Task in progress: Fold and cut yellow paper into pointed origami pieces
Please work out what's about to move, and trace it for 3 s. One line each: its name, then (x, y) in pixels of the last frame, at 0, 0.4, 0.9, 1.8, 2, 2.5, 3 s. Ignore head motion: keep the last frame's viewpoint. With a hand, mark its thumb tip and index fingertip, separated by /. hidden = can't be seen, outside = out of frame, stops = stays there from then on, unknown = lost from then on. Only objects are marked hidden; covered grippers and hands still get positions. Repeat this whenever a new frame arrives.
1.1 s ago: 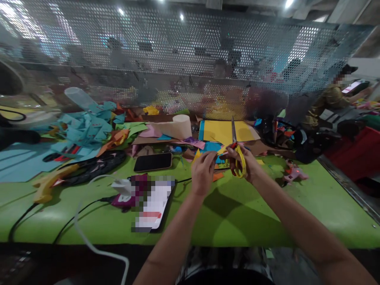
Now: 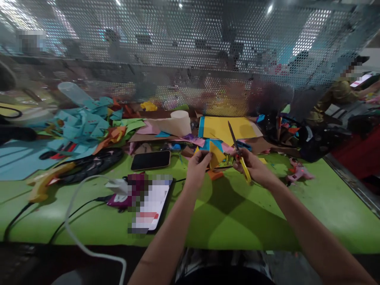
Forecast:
yellow-handled scissors: (240, 156) (235, 164) stops
right hand: (231, 168)/(232, 157) (230, 171)/(228, 170) (228, 175)/(227, 172) (229, 174)/(227, 172) (229, 173)/(228, 172) (229, 174)/(228, 173) (227, 176)/(230, 174)

